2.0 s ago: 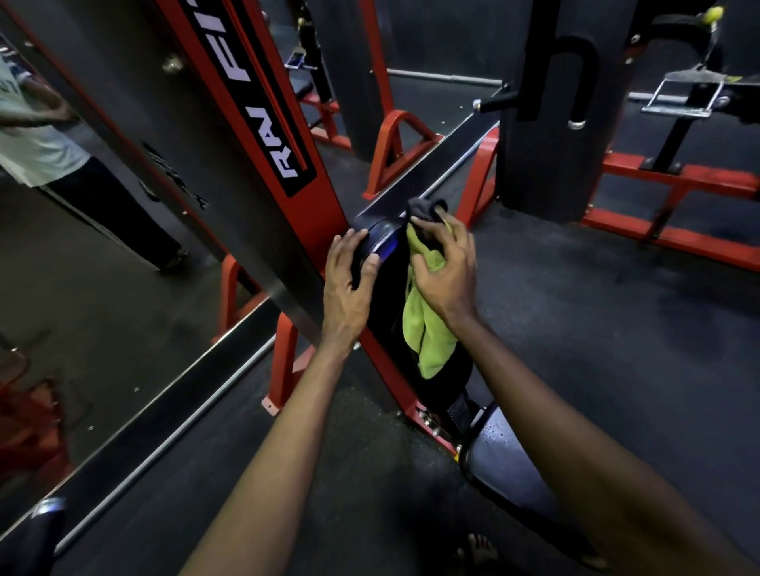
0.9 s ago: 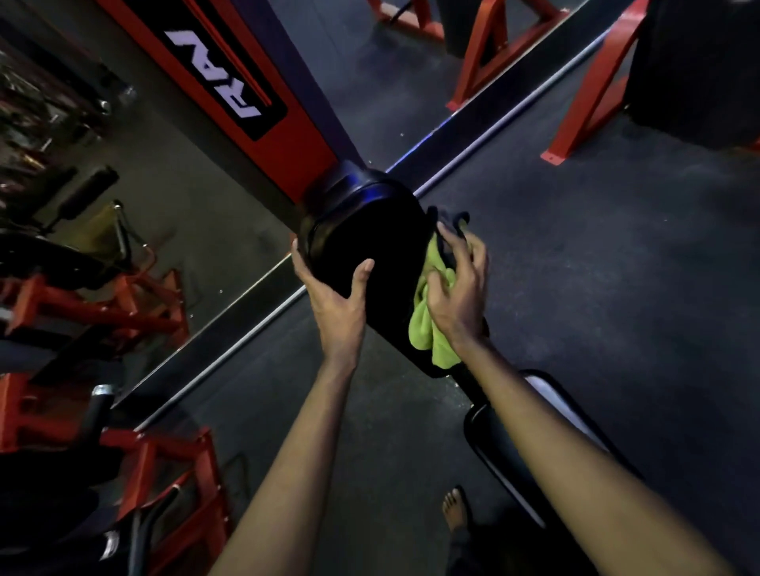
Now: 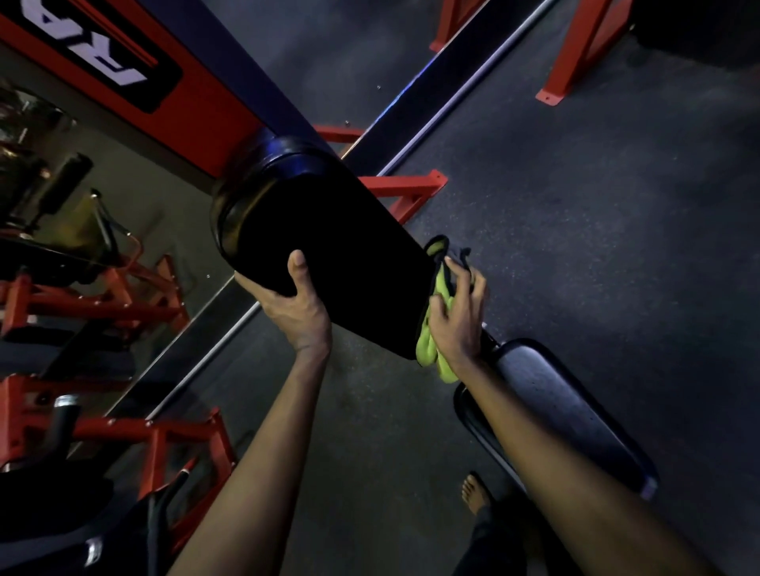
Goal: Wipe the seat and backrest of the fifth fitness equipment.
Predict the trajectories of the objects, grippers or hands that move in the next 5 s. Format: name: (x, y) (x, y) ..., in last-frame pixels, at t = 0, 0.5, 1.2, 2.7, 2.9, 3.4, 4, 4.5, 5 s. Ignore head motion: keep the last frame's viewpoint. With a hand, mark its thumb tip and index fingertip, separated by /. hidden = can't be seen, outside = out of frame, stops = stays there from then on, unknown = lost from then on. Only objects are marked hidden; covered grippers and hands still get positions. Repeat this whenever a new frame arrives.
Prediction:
green and grey cleaning cloth: (441, 312) (450, 335) (429, 366) (303, 313) (357, 342) (377, 325) (433, 348) (497, 390) (533, 408)
left hand: (294, 249)/(244, 246) (298, 258)/(243, 255) (298, 261)/(241, 256) (233, 270)/(274, 244) (266, 276)/(277, 249) (318, 301)/(301, 267) (377, 318)/(335, 289) (419, 379)/(403, 364) (464, 429)/(456, 403)
right hand: (435, 296)/(446, 261) (454, 311)/(471, 286) (446, 334)/(462, 331) (293, 320)/(313, 289) (356, 325)/(384, 297) (382, 315)/(407, 291) (435, 326)/(463, 309) (493, 346)/(509, 334) (503, 422)/(517, 385)

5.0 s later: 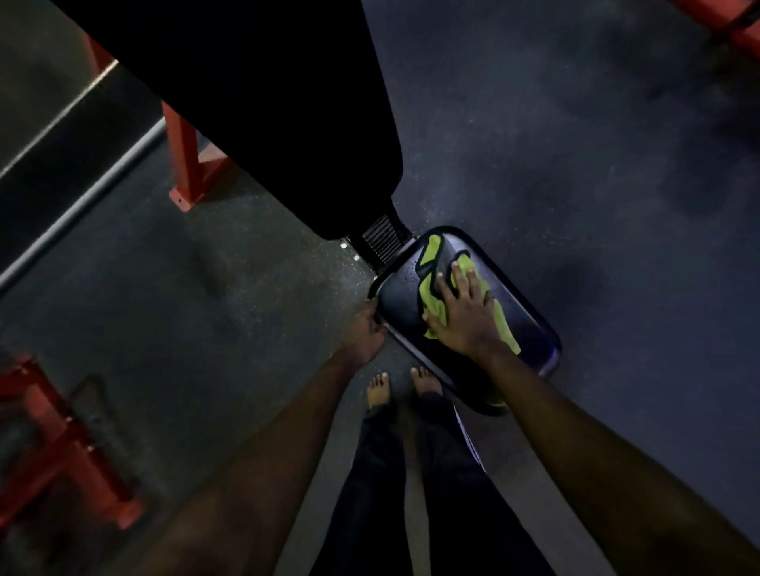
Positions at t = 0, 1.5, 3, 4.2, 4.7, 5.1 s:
green and grey cleaning cloth: (457, 297) (414, 324) (438, 318) (479, 324) (494, 326) (482, 313)
left hand: (384, 327)/(374, 300) (343, 303)/(362, 298) (382, 303)/(373, 286) (421, 278)/(413, 259) (427, 268)/(416, 256) (438, 277)/(417, 256)
right hand: (427, 315)/(441, 275) (388, 329)/(381, 298) (401, 311)/(402, 278) (451, 290)/(462, 262) (485, 295)/(499, 267) (465, 277)/(476, 251)

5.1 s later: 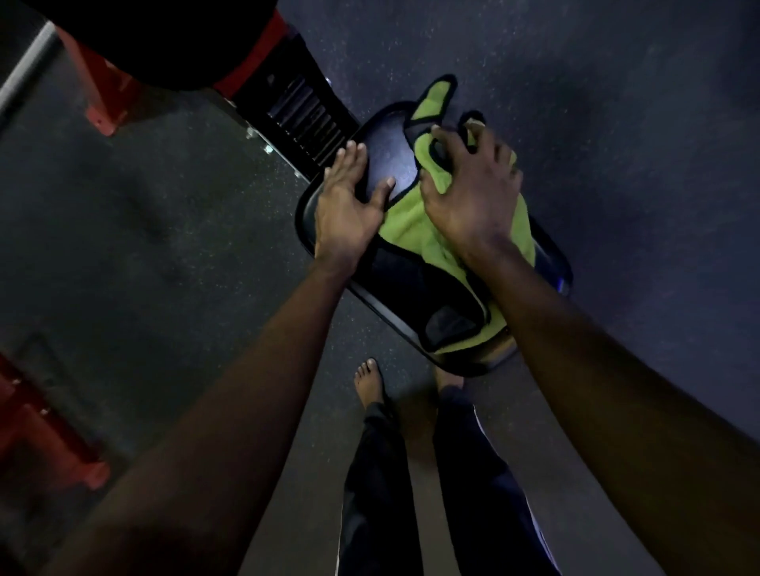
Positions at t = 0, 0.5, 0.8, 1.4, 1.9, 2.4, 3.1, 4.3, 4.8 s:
green and grey cleaning cloth: (454, 232) (484, 259) (521, 298) (483, 311) (496, 320) (477, 341) (445, 348) (351, 251) (374, 251)
left hand: (389, 179)/(358, 150) (393, 182)/(363, 153) (445, 232)/(414, 195) (390, 253)/(390, 222) (399, 258)/(389, 221) (396, 259)/(388, 220) (322, 252)/(326, 219) (287, 211)/(312, 211) (309, 217)/(312, 195)
right hand: (427, 176)/(445, 136) (458, 197)/(474, 159) (511, 265)/(534, 228) (450, 297)/(459, 259) (496, 292)/(532, 266) (479, 338)/(522, 317) (424, 365)/(439, 332) (321, 255)/(351, 210) (366, 240)/(382, 201)

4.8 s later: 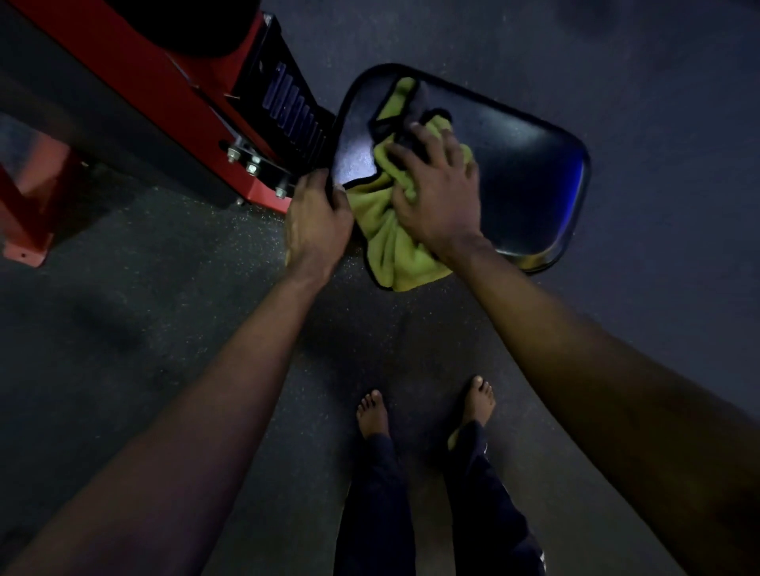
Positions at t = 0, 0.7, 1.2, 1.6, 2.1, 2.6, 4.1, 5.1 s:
green and grey cleaning cloth: (406, 200) (492, 207) (523, 206) (592, 198) hidden hidden outside outside
left hand: (337, 185)/(327, 171) (383, 165)/(350, 159) (374, 167)/(346, 156) (421, 136)/(390, 126) unknown
right hand: (396, 189)/(395, 149) (497, 169)/(501, 133) (557, 155)/(577, 121) (613, 119)/(618, 105) unknown

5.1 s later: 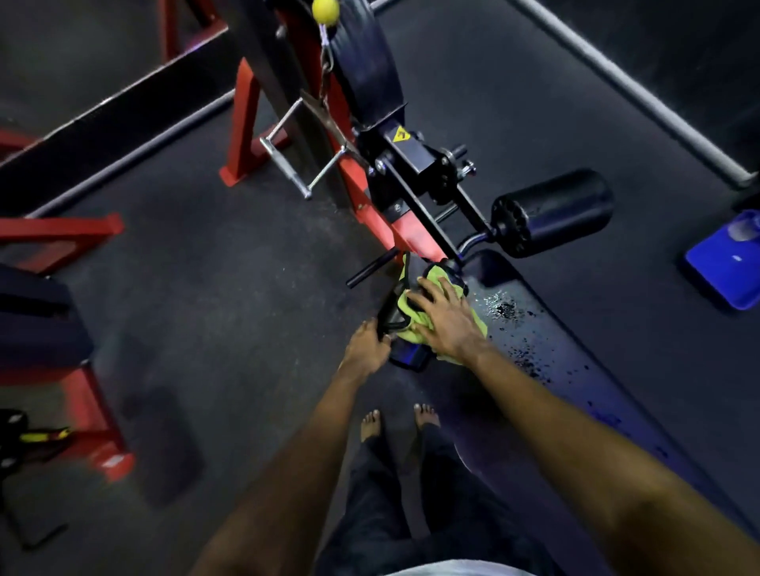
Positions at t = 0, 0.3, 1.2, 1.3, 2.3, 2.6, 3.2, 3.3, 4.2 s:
green and grey cleaning cloth: (433, 306) (419, 321) (421, 306) (409, 323) (429, 315) (448, 306) (447, 304) (444, 312) (432, 352)
left hand: (388, 341)/(375, 329) (374, 343)/(369, 329) (358, 330)/(367, 325) (356, 331)/(365, 328) (369, 333)/(370, 325) (381, 330)/(378, 315) (393, 317)/(383, 307) (393, 313)/(384, 305) (389, 302)/(387, 294)
right hand: (416, 327)/(410, 293) (408, 345)/(395, 325) (392, 313)/(393, 295) (388, 338)/(387, 319) (425, 322)/(427, 298) (446, 300)/(458, 277) (444, 309)/(454, 284) (436, 320)/(450, 295) (448, 321)/(459, 319)

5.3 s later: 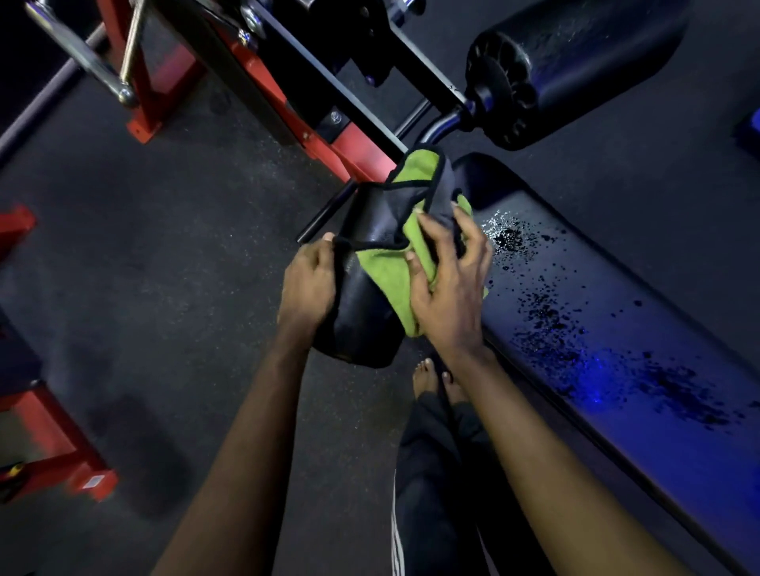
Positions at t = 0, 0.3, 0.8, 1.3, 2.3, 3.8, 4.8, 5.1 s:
green and grey cleaning cloth: (416, 238) (423, 243) (437, 242) (493, 209) (619, 27) (655, 7) (608, 43) (627, 26)
left hand: (329, 239)/(333, 246) (344, 258)/(339, 237) (325, 240)/(337, 230) (341, 195)/(341, 171) (514, 95)/(479, 37) (521, 52)/(491, 27) (497, 17)/(485, 52) (494, 17)/(483, 54)
right hand: (407, 250)/(420, 216) (418, 263)/(431, 232) (441, 241)/(460, 213) (517, 168)/(537, 145) (575, 12)/outside outside (570, 40)/(579, 6) (567, 31)/(576, 1)

